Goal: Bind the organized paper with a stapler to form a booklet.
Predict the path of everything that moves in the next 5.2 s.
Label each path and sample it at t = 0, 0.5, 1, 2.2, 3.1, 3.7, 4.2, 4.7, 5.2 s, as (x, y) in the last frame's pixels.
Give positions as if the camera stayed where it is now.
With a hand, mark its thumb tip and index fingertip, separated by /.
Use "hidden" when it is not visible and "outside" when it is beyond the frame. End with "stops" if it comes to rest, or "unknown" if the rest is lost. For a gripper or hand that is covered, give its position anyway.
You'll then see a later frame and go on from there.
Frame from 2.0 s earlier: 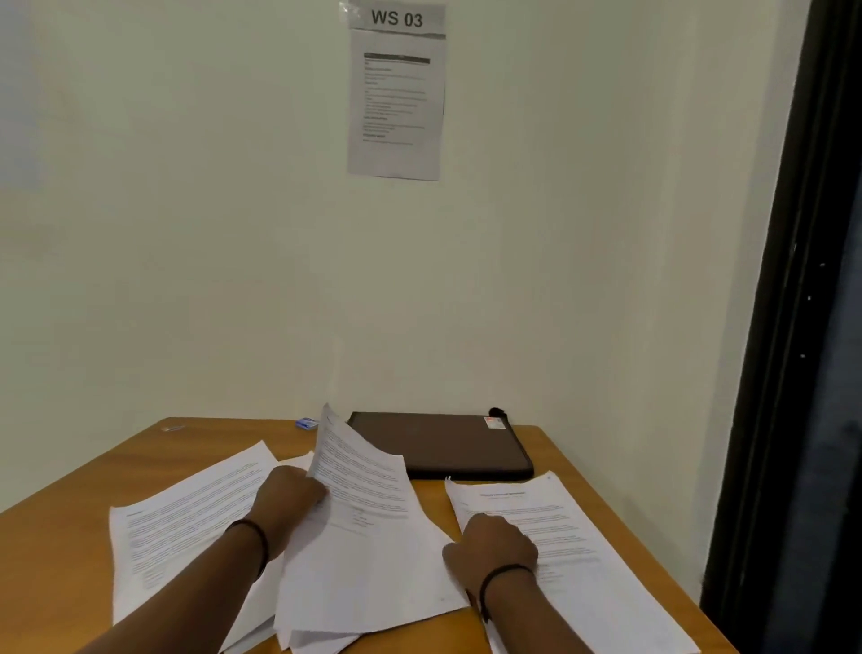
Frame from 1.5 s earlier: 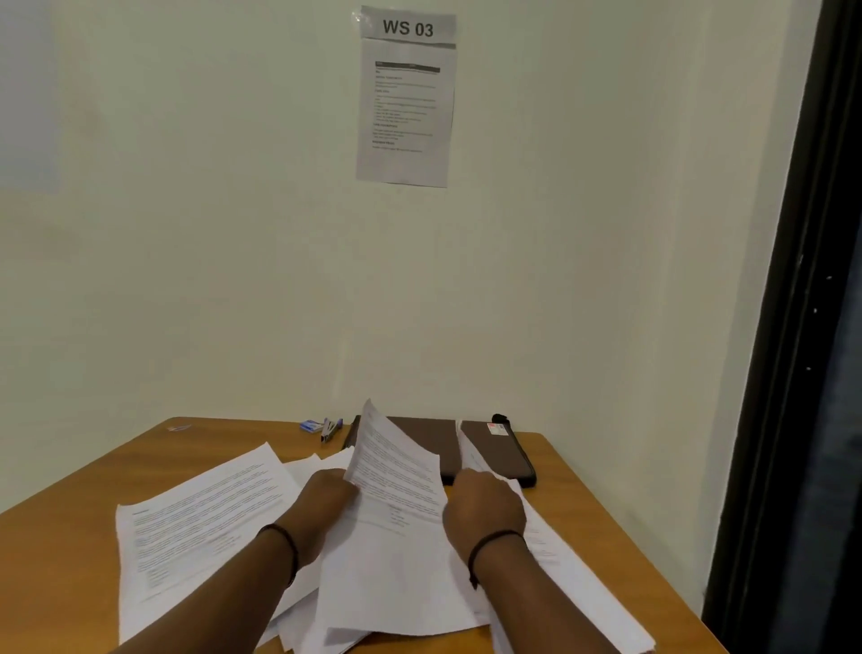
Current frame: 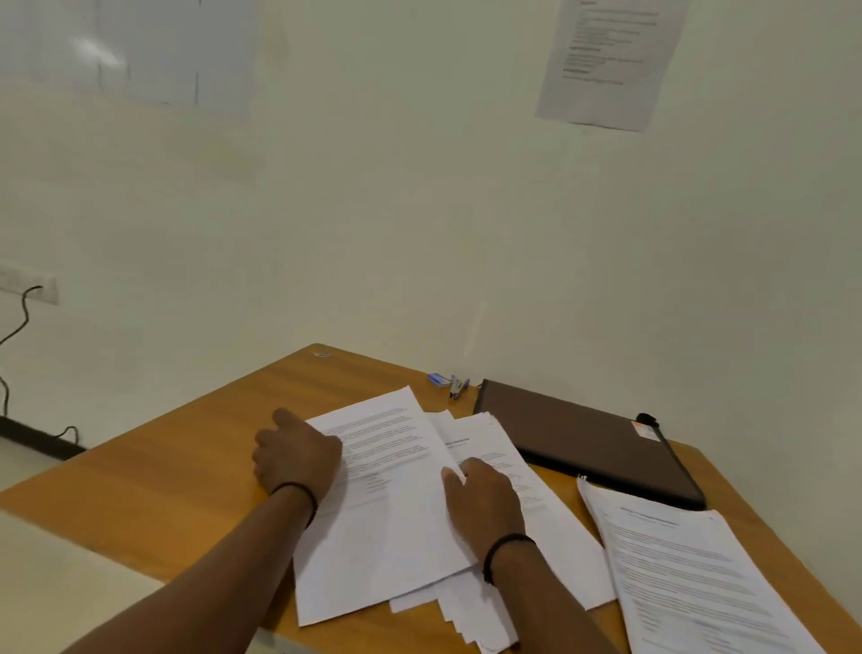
stack of printed papers (financial statement): (694, 580) (694, 580) (694, 580) (694, 580) (694, 580) (694, 580) (694, 580) (694, 580) (737, 615)
thick stack of printed papers: (519, 533) (494, 519) (499, 514) (498, 522) (507, 522) (511, 520) (519, 528) (485, 504) (485, 504)
printed paper sheet: (377, 499) (284, 492) (288, 477) stops
printed paper sheet: hidden hidden hidden hidden hidden (427, 463) (430, 450) (494, 322) (534, 437)
left hand: (324, 443)/(285, 427) (336, 455)/(325, 439) (423, 417)/(411, 449) (415, 432)/(429, 434) (437, 433)/(444, 437) (425, 408)/(422, 389) (413, 418)/(406, 418) (438, 315)/(431, 319) (477, 345)/(474, 356)
right hand: (447, 464)/(450, 481) (413, 476)/(443, 473) (431, 456)/(430, 485) (449, 441)/(453, 466) (442, 429)/(447, 437) (461, 423)/(458, 452) (465, 440)/(456, 444) (503, 445)/(493, 438) (625, 524)/(613, 516)

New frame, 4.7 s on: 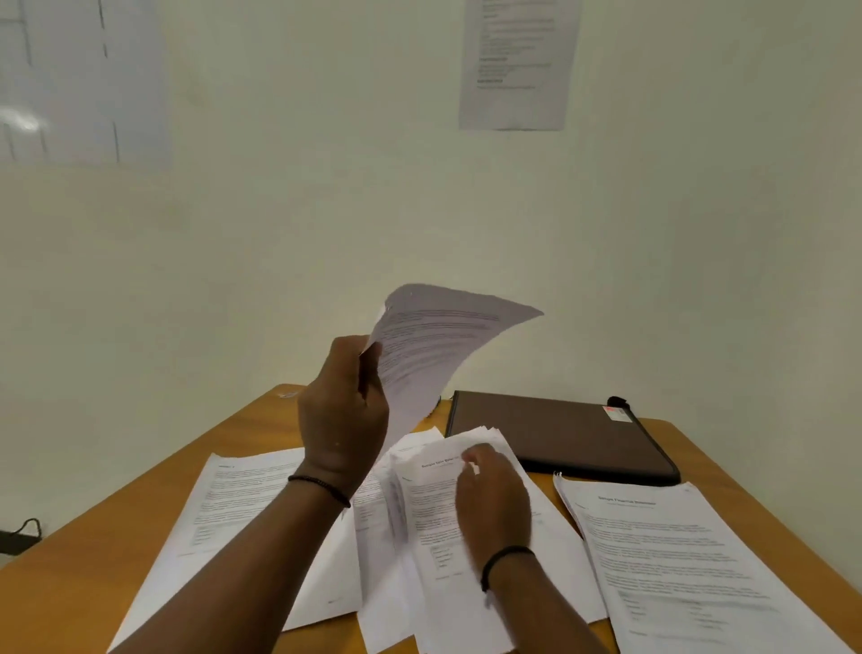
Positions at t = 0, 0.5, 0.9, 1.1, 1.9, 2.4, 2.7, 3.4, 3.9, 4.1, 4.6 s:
stack of printed papers (financial statement): (673, 566) (722, 595) (569, 451) (554, 462) (740, 457) (688, 526) (655, 569) (657, 539) stops
thick stack of printed papers: (485, 539) (485, 539) (485, 539) (485, 539) (485, 539) (485, 539) (485, 539) (485, 539) (432, 532) (412, 530) (433, 521)
printed paper sheet: (242, 539) (242, 539) (242, 539) (242, 539) (242, 539) (242, 539) (242, 539) (242, 539) (242, 539) (242, 539) (206, 556)
printed paper sheet: (431, 344) (494, 453) (497, 452) (506, 310) hidden hidden hidden hidden hidden hidden hidden
left hand: (371, 347)/(365, 351) (421, 369)/(419, 380) (453, 367)/(459, 371) (482, 331)/(496, 352) (704, 367)/(689, 370) (637, 482)/(637, 484) (604, 521)/(592, 528) (316, 472)/(292, 467) (282, 498)/(245, 487) (278, 503)/(242, 491) (302, 502)/(269, 494)
right hand: (473, 462)/(463, 456) (604, 520)/(593, 514) (535, 424)/(537, 408) (496, 422)/(487, 390) (853, 434)/(853, 425) (818, 508)/(823, 500) (760, 556)/(757, 537) (366, 520)/(409, 498) (362, 496)/(364, 495) (325, 503)/(335, 497) (352, 481)/(355, 474)

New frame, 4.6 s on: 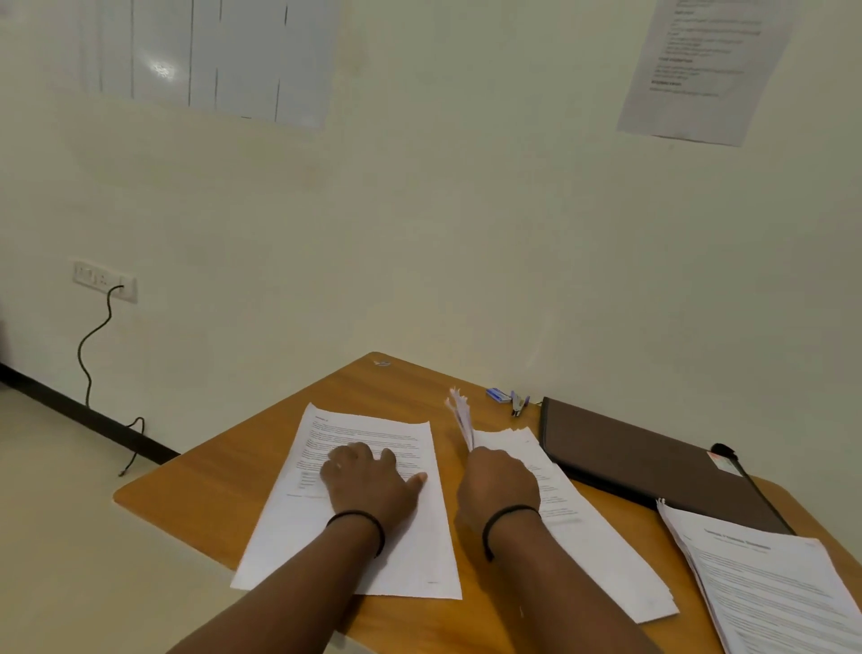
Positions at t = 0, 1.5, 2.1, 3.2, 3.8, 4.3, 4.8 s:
thick stack of printed papers: (545, 526) (528, 486) (580, 420) (528, 478) (514, 504) (528, 515) (539, 527)
left hand: (418, 472)/(382, 455) (488, 405)/(495, 410) (548, 387)/(529, 372) (454, 374)/(475, 384) (421, 386)/(457, 409) (450, 419)/(460, 418) (472, 453)/(478, 431)
right hand: (474, 466)/(473, 460) (573, 434)/(574, 430) (612, 400)/(612, 395) (571, 427)/(589, 402) (430, 494)/(450, 495) (467, 449)/(463, 463) (455, 442)/(475, 445)

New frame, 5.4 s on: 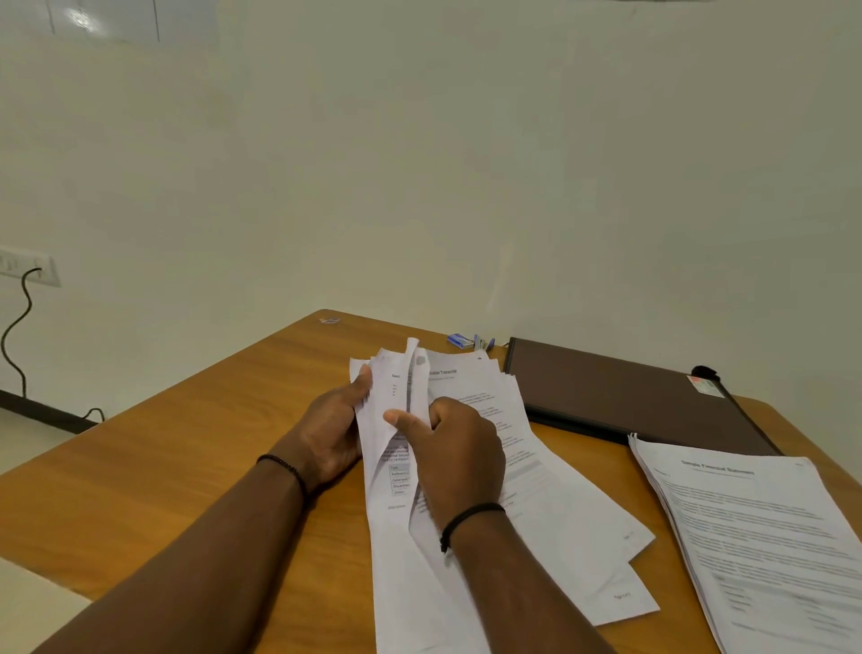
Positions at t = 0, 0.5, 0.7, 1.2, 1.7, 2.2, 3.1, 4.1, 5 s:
left hand: (371, 370)/(399, 379) (387, 388)/(401, 386) (401, 403)/(404, 385) (375, 370)/(401, 385) (403, 399)/(391, 355) (410, 398)/(392, 353) (418, 413)/(403, 371) (395, 407)/(388, 371) (420, 413)/(382, 348)
right hand: (389, 403)/(426, 439) (417, 402)/(427, 400) (428, 401)/(440, 398) (437, 402)/(450, 398) (438, 402)/(452, 400) (440, 404)/(451, 401) (445, 407)/(455, 407) (455, 403)/(470, 395) (453, 405)/(471, 397)

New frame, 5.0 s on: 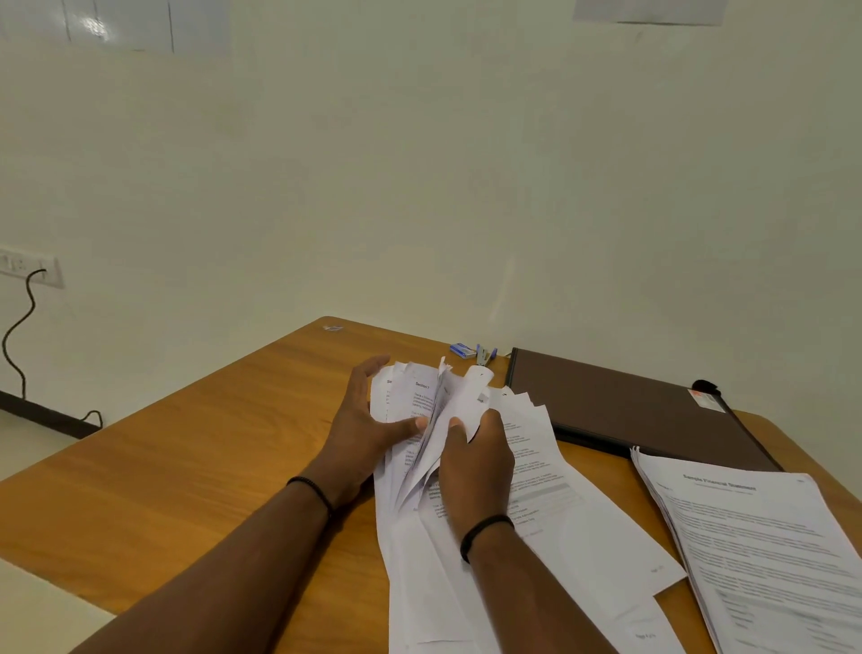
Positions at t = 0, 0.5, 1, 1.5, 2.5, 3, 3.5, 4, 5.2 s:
thick stack of printed papers: (492, 512) (489, 514) (493, 513) (496, 514) (492, 515) (489, 516) (518, 524) (498, 486) (457, 408)
printed paper sheet: hidden hidden hidden hidden hidden (417, 421) (417, 403) (364, 341) hidden
left hand: (429, 421)/(392, 357) (422, 411)/(394, 362) (421, 416)/(400, 364) (425, 421)/(416, 365) (418, 405)/(408, 423) (427, 425)/(416, 426) (398, 389)/(390, 397) (321, 268)/(322, 279) (339, 221)/(374, 218)
right hand: (461, 415)/(478, 406) (460, 414)/(480, 403) (464, 415)/(480, 406) (467, 415)/(484, 405) (465, 411)/(484, 400) (463, 413)/(480, 404) (422, 446)/(432, 441) (453, 316)/(458, 335) (535, 338)/(553, 326)

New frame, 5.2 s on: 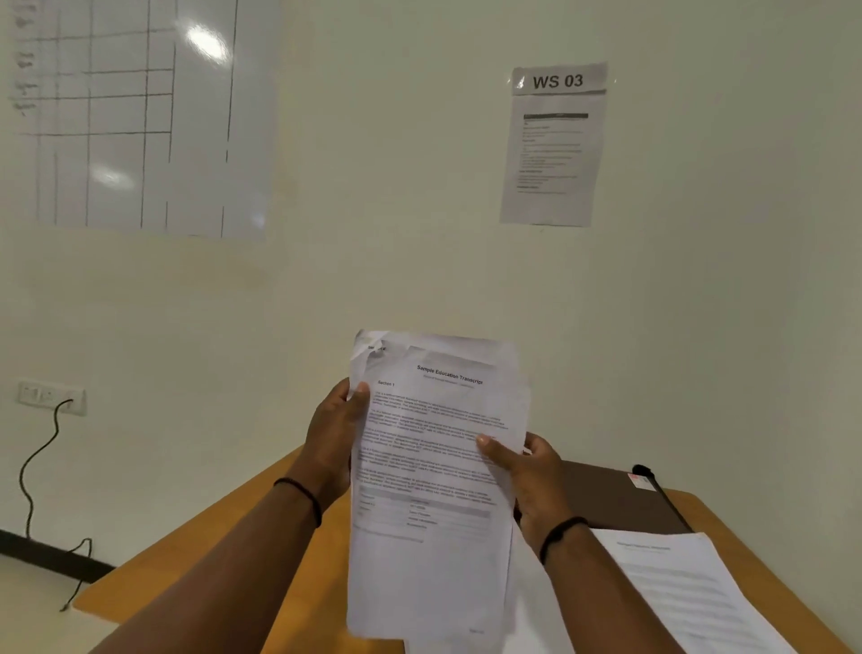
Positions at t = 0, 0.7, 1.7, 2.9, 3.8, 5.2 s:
thick stack of printed papers: (434, 485) (480, 478) (360, 478) (384, 473) (437, 560) (441, 568)
printed title-page papers: (528, 614) (528, 614) (476, 523) (516, 564) stops
left hand: (365, 383)/(383, 379) (438, 447)/(443, 463) (325, 453)/(323, 454) (346, 438)/(355, 442) (387, 490)/(410, 496) (376, 483)/(405, 488)
right hand: (474, 440)/(488, 432) (517, 484)/(521, 475) (529, 509)/(536, 504) (428, 468)/(439, 453) (402, 496)/(417, 474) (400, 504)/(402, 499)

